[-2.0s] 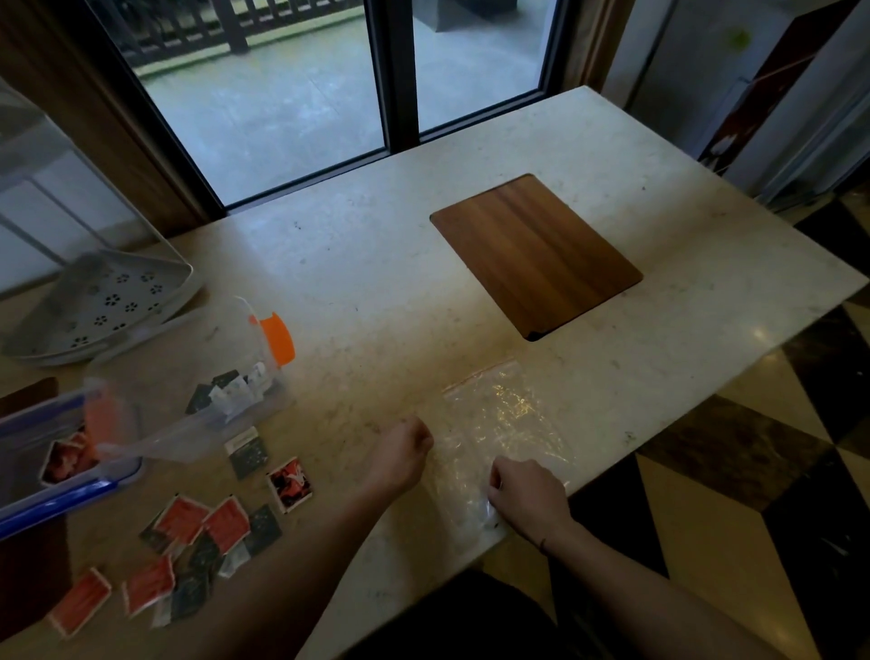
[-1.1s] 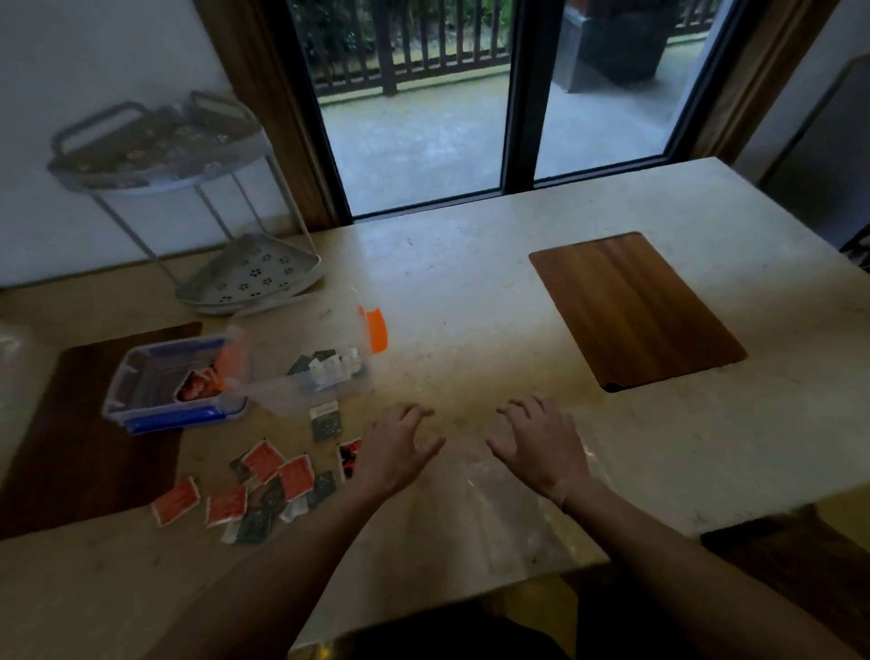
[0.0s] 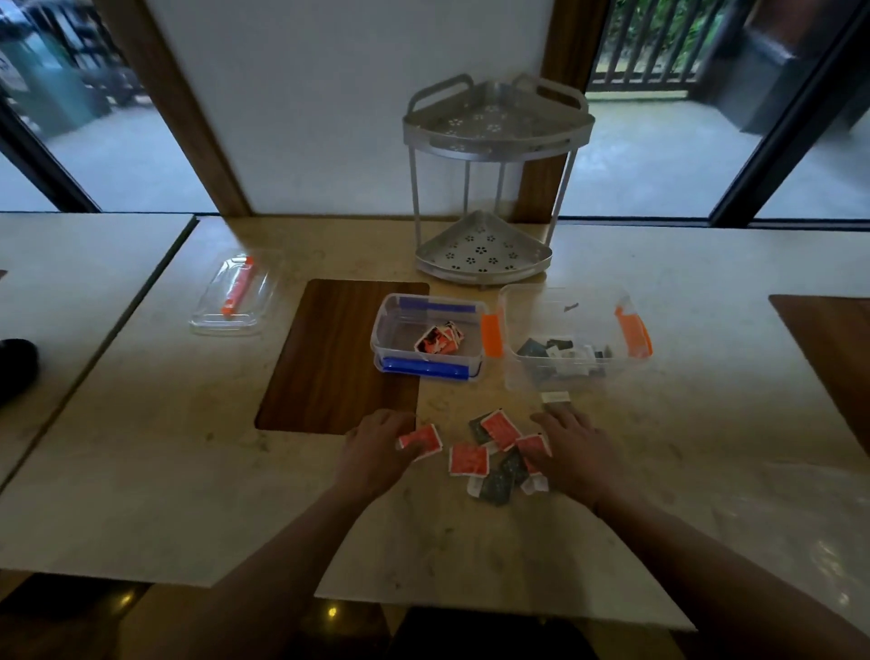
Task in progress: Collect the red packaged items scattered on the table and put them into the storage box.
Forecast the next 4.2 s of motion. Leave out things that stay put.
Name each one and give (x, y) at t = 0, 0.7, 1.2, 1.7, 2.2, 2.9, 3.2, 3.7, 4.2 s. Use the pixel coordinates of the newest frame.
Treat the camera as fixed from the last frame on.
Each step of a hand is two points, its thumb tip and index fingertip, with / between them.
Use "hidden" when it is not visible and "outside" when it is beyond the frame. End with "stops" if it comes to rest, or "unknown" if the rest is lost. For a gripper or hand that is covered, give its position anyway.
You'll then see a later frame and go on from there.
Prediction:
bunch of red packets: (427, 442) (424, 440) (426, 439) (425, 444) (464, 464) (473, 457) (502, 435) (507, 438) (499, 436)
bunch of red and black packets: hidden (588, 451) (586, 451) (585, 450) (530, 461) (539, 451) (564, 452) (578, 457) (578, 443)
left hand: (429, 438)/(420, 425) (434, 442)/(417, 420) (432, 441)/(422, 420) (431, 438)/(427, 431) (466, 448)/(467, 430) (481, 443)/(478, 434) (502, 424)/(512, 402) (509, 429)/(512, 415) (501, 427)/(502, 419)
right hand: (524, 441)/(531, 410) (582, 442)/(595, 431) (583, 447)/(600, 440) (580, 440)/(582, 441) (536, 457)/(518, 427) (542, 443)/(538, 430) (566, 445)/(558, 427) (583, 450)/(575, 433) (580, 441)/(574, 429)

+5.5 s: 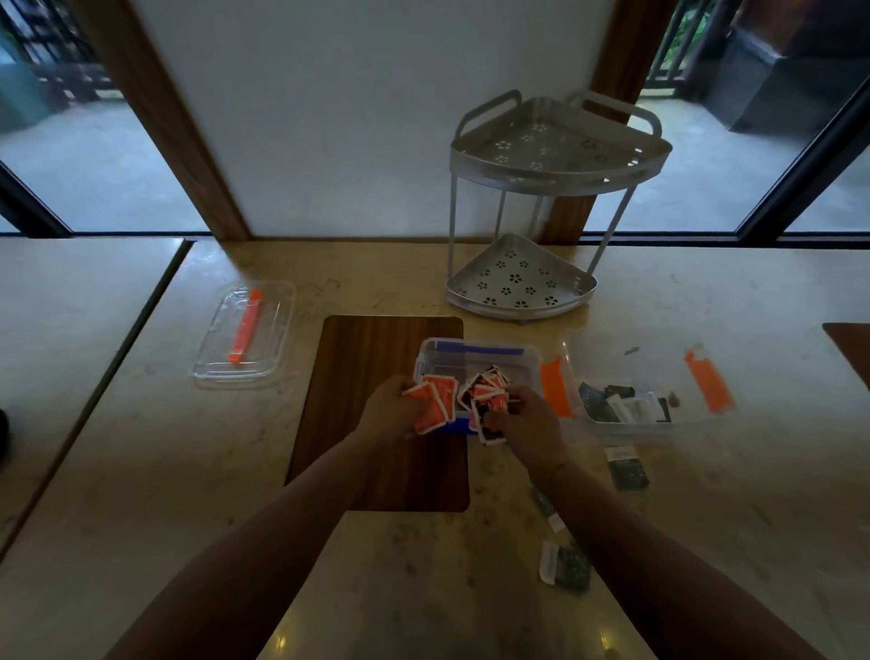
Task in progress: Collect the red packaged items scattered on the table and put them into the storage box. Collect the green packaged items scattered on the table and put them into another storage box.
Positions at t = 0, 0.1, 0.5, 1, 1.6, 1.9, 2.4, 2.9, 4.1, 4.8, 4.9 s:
bunch of red packets: (432, 403) (433, 386) (451, 383) (449, 398) (454, 392) (470, 383) (444, 386) stops
bunch of red and black packets: (489, 408) (485, 394) (485, 390) (477, 395) (476, 395) (485, 386) stops
bunch of green packets: (565, 565) (565, 565) (565, 565) (565, 565) (565, 565) (565, 565) (565, 565) (565, 565) (573, 572) (608, 557) (608, 557)
bunch of green packets: (639, 548) (639, 548) (639, 548) (639, 548) (639, 548) (639, 548) (639, 548) (639, 548) (642, 546) (634, 480) (633, 479)
left hand: (428, 392)/(423, 388) (429, 376)/(423, 373) (451, 361)/(446, 365) (446, 373)/(440, 368) (446, 372)/(441, 363) (460, 377)/(457, 366) (530, 425)/(522, 410) (580, 495)/(564, 468) (576, 566)/(569, 541) (593, 543)/(609, 517) (591, 545)/(604, 520)
right hand: (488, 410)/(490, 397) (485, 388)/(487, 378) (490, 370)/(489, 370) (470, 375)/(472, 378) (480, 376)/(484, 365) (480, 375)/(479, 377) (562, 431)/(554, 409) (669, 494)/(659, 491) (648, 543)/(638, 521) (641, 471)/(641, 456) (638, 470)/(641, 453)

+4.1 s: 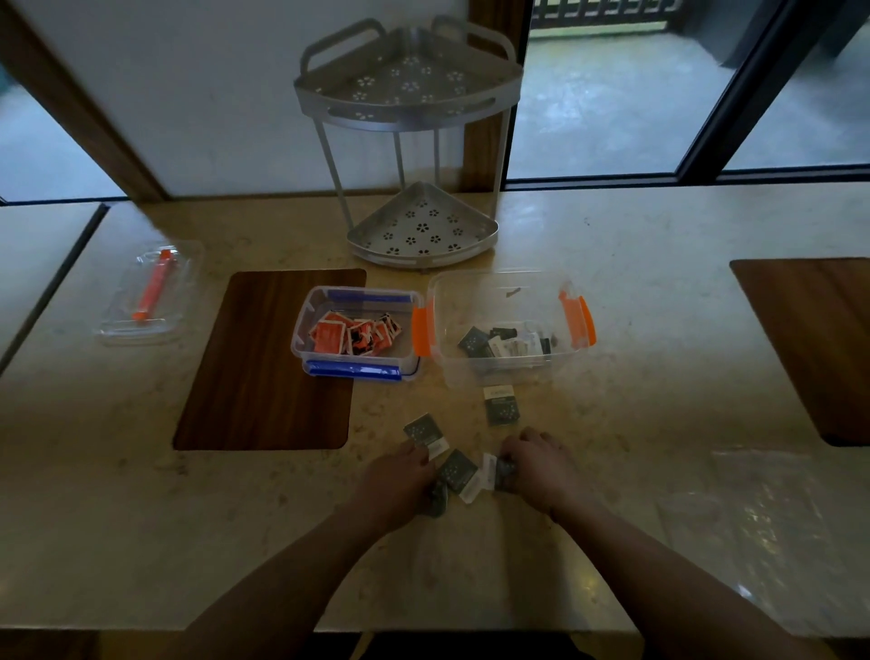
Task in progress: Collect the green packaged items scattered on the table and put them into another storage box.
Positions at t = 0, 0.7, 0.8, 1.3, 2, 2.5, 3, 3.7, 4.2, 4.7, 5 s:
bunch of green packets: (434, 498) (470, 485) (470, 485) (464, 491) (431, 452) (422, 452) (429, 409) (472, 316) (472, 354) (474, 364) (473, 362)
bunch of green packets: (499, 474) (503, 416) (502, 416) (492, 405) (504, 437) (495, 444) (483, 392) (527, 312) (507, 348) stops
left hand: (431, 492)/(432, 471) (453, 472)/(475, 450) (451, 474)/(471, 452) (454, 478)/(468, 459) (424, 442)/(437, 427) (411, 446)/(422, 431) (426, 405)/(435, 390) (473, 306)/(474, 296) (480, 340)/(479, 334) (474, 345)/(474, 342) (477, 343)/(479, 328)
right hand: (503, 471)/(501, 452) (508, 406)/(514, 393) (506, 406)/(515, 391) (493, 403)/(503, 398) (510, 450)/(509, 427) (496, 453)/(500, 439) (484, 395)/(480, 380) (530, 318)/(527, 302) (527, 338)/(510, 335) (510, 333)/(503, 331) (517, 333)/(505, 318)

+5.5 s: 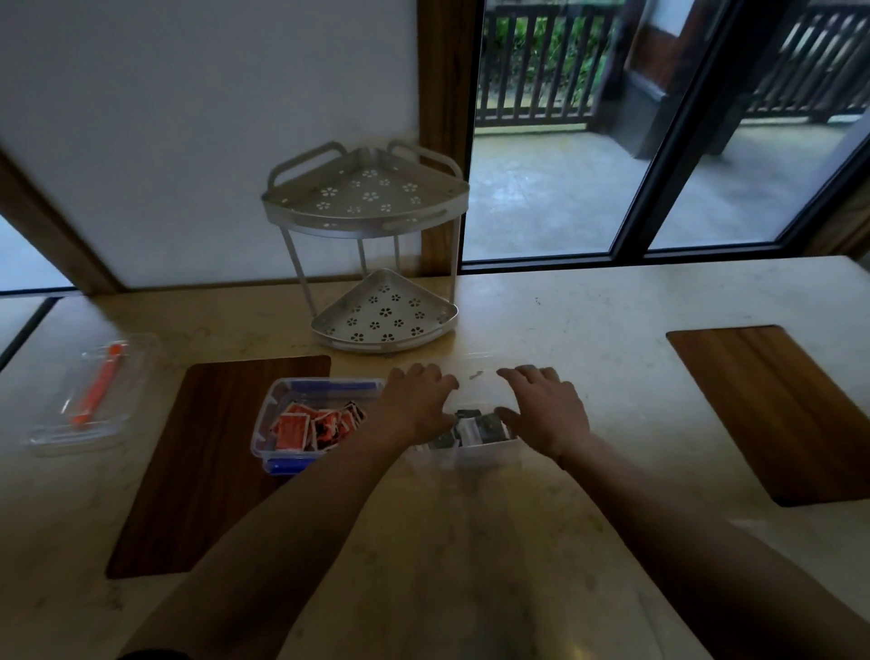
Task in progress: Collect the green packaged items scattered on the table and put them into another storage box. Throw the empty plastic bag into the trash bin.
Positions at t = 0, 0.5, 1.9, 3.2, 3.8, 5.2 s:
large clear plastic bag: (755, 592) (755, 592) (755, 592) (770, 606) outside outside
small clear plastic bag: (684, 628) (684, 628) (684, 628) (665, 640) outside outside
left hand: (458, 413)/(457, 380) (528, 464)/(526, 421) (703, 591)/(674, 537) (666, 588)/(666, 586) (796, 659)/(795, 644) outside
right hand: (498, 405)/(502, 366) (606, 493)/(628, 450) (859, 636)/outside (835, 649)/(850, 655) outside outside

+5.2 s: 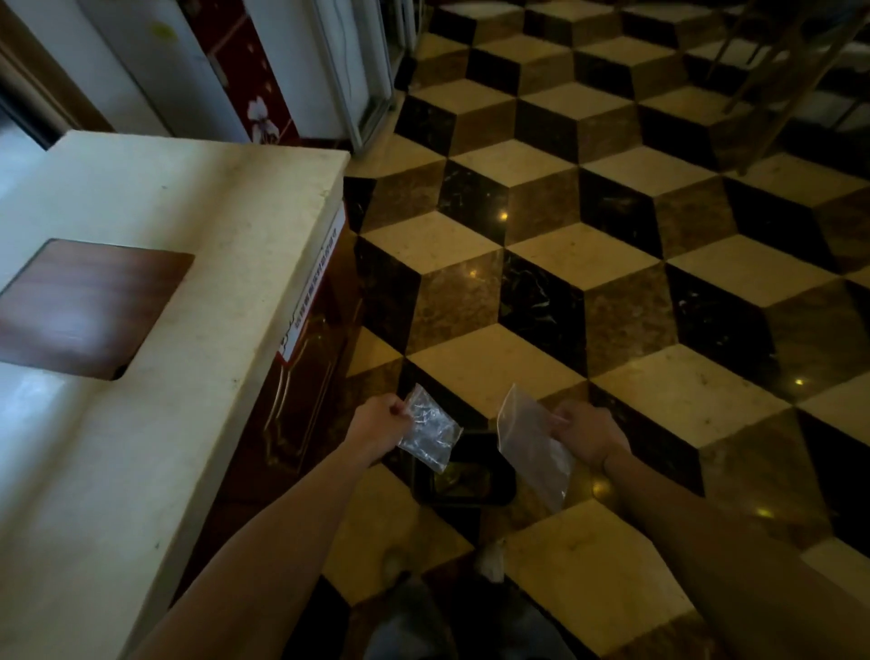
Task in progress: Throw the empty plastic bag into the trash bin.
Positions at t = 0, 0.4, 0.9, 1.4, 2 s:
large clear plastic bag: (534, 446) (513, 454) (485, 469) hidden hidden
small clear plastic bag: (430, 429) (435, 434) (445, 461) stops
left hand: (409, 419)/(408, 419) (413, 427)/(415, 424) (428, 463)/(430, 463) (440, 466)/(437, 468) (448, 476)/(437, 470)
right hand: (550, 419)/(554, 428) (528, 436)/(530, 448) (500, 458)/(496, 464) (486, 465)/(488, 467) (486, 483)/(489, 479)

